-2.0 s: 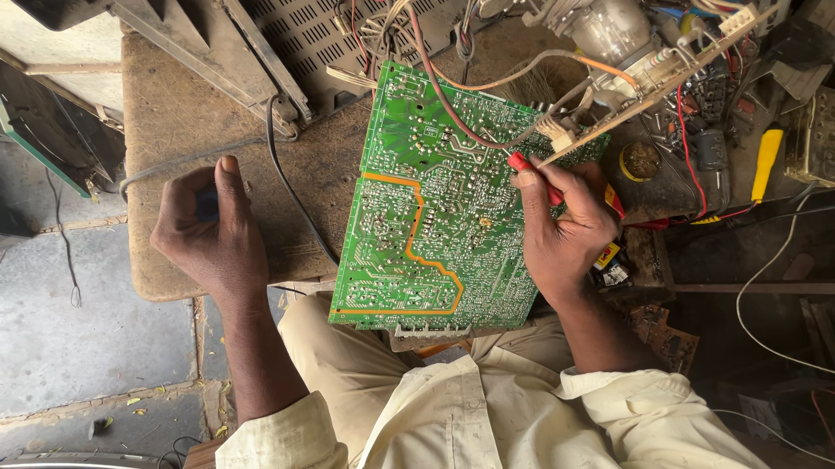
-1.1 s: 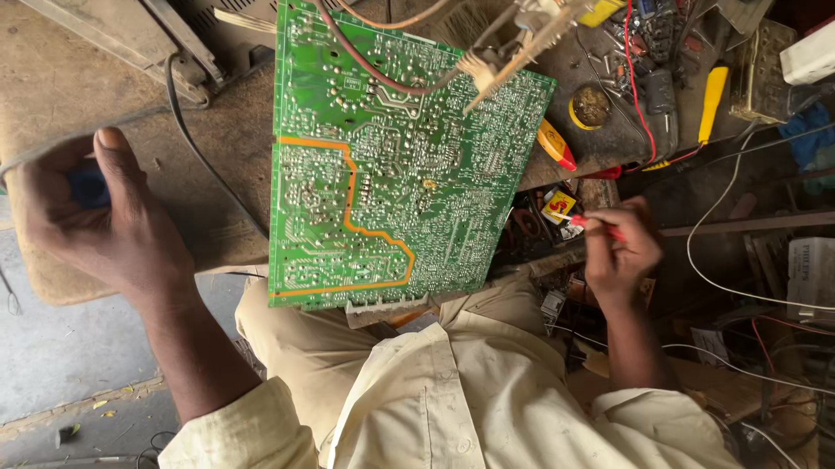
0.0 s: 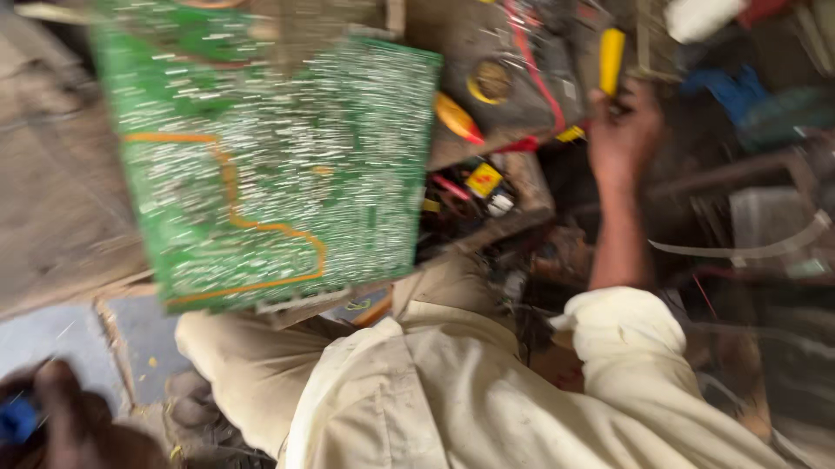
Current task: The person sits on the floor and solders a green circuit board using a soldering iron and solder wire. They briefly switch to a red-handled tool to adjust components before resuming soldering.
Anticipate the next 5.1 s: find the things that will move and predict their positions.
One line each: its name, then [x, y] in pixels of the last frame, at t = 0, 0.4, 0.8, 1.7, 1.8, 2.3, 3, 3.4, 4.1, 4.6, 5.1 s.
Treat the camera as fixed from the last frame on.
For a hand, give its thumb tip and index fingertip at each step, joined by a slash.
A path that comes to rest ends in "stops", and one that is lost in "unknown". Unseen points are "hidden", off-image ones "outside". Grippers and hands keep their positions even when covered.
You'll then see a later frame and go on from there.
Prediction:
yellow soldering iron: [612, 47] [635, 50] [690, 56] [751, 122] [710, 119] [521, 104] [448, 63] [449, 59] [454, 57] [448, 52] [439, 52]
blue solder wire spool: [16, 419] [41, 336] [67, 270] [131, 173] [132, 173] [147, 152] [157, 143] stops
left hand: [61, 353]/[19, 377] [80, 286]/[39, 302] [103, 217]/[56, 236] [158, 139]/[118, 145] [162, 137]/[125, 149] [173, 123]/[122, 124] [173, 116]/[125, 111] [179, 117]/[127, 111] stops
right hand: [595, 94]/[617, 81] [637, 73]/[651, 64] [703, 123]/[695, 114] [755, 139]/[756, 126] [770, 154]/[772, 141] [571, 109]/[567, 99] [485, 73]/[485, 62] [483, 70]/[487, 63] [482, 69]/[488, 52] [480, 66]/[482, 43] [471, 63]/[468, 39]

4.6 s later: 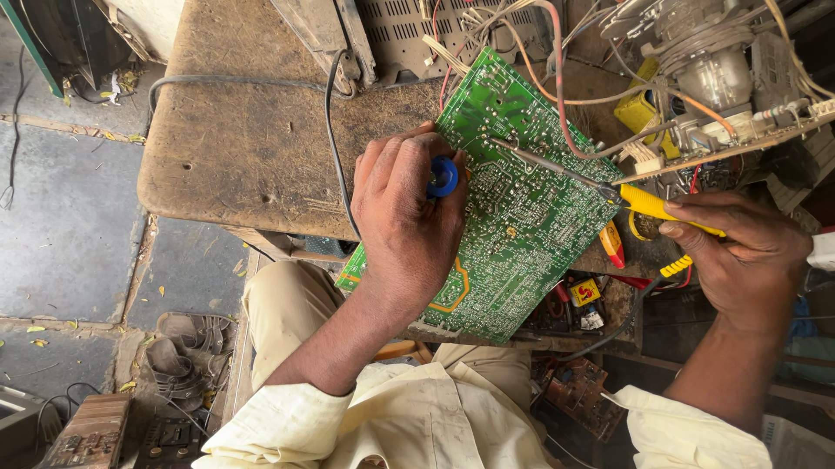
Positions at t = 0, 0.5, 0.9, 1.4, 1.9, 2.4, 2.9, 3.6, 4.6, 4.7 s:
blue solder wire spool: [441, 176] [441, 176] [441, 176] [443, 176] [443, 177] [445, 177] [448, 176] [448, 176] [419, 179] [396, 180]
left hand: [460, 162]/[444, 152] [460, 162]/[444, 151] [460, 163]/[444, 151] [461, 162]/[446, 148] [460, 165]/[446, 151] [459, 164]/[448, 149] [459, 165]/[449, 146] [460, 168]/[450, 147] [444, 163]/[423, 153] [427, 163]/[402, 155]
right hand: [663, 224]/[679, 209] [663, 221]/[675, 204] [662, 218]/[676, 207] [663, 216]/[674, 205] [663, 218]/[677, 208] [668, 213]/[678, 198] [670, 196]/[681, 191] [668, 202]/[681, 194] [669, 205]/[680, 202] [669, 207]/[680, 205]

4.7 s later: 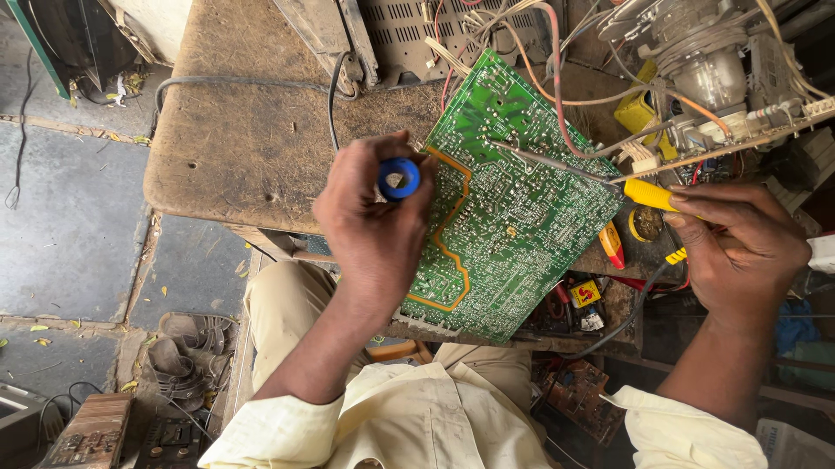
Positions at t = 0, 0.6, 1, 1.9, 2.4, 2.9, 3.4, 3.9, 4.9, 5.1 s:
yellow soldering iron: [642, 191] [642, 198] [636, 199] [639, 195] [636, 195] [634, 199] [635, 196] [630, 199] stops
blue solder wire spool: [398, 179] [391, 179] [405, 178] [423, 171] [428, 167] [435, 163] [438, 161] stops
left hand: [428, 162]/[404, 154] [425, 163]/[401, 156] [438, 165]/[413, 155] [448, 160]/[428, 151] [452, 158]/[433, 148] [455, 157]/[438, 142] [459, 155]/[441, 144] [463, 152]/[444, 141] stops
right hand: [669, 207]/[681, 205] [663, 216]/[678, 208] [659, 214]/[672, 211] [659, 210]/[672, 203] [656, 212]/[671, 201] [656, 218]/[671, 209] [658, 213]/[672, 210] [654, 220]/[667, 208] [649, 224]/[656, 214] [648, 224]/[656, 213]

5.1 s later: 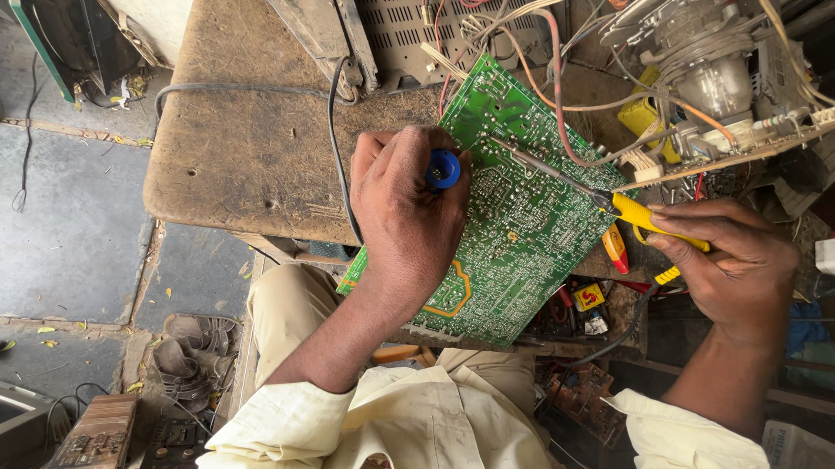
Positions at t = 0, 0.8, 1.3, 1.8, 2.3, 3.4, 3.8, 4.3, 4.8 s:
yellow soldering iron: [630, 210] [643, 194] [644, 180] [644, 180] [634, 217] [511, 295] [512, 295] [584, 248] [625, 212]
blue solder wire spool: [441, 169] [440, 166] [440, 164] [442, 161] [403, 144] [371, 154] [371, 155] [353, 131] [363, 139]
right hand: [653, 232]/[662, 222] [661, 209]/[675, 189] [675, 188]/[681, 170] [677, 187]/[684, 169] [662, 238]/[665, 214] [513, 333]/[529, 306] [517, 338]/[530, 306] [603, 275]/[608, 246] [636, 223]/[646, 206]

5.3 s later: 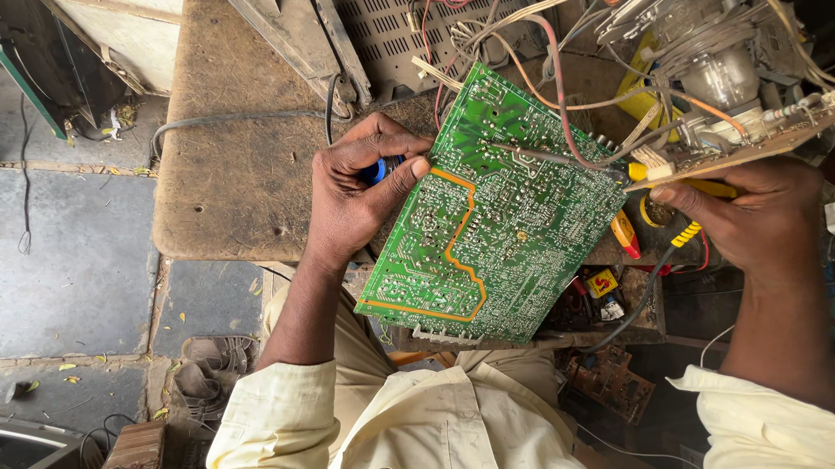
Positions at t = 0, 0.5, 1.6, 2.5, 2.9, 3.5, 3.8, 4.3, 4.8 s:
yellow soldering iron: [645, 175] [652, 201] [629, 224] stops
blue solder wire spool: [382, 169] [381, 170] [377, 173] [426, 175] [450, 176] stops
left hand: [428, 166]/[428, 145] [430, 168]/[431, 145] [421, 166]/[427, 141] [462, 159]/[472, 132] [469, 158]/[463, 103] stops
right hand: [664, 189]/[675, 168] [677, 207]/[682, 188] [641, 233]/[649, 217] [631, 234]/[643, 215] stops

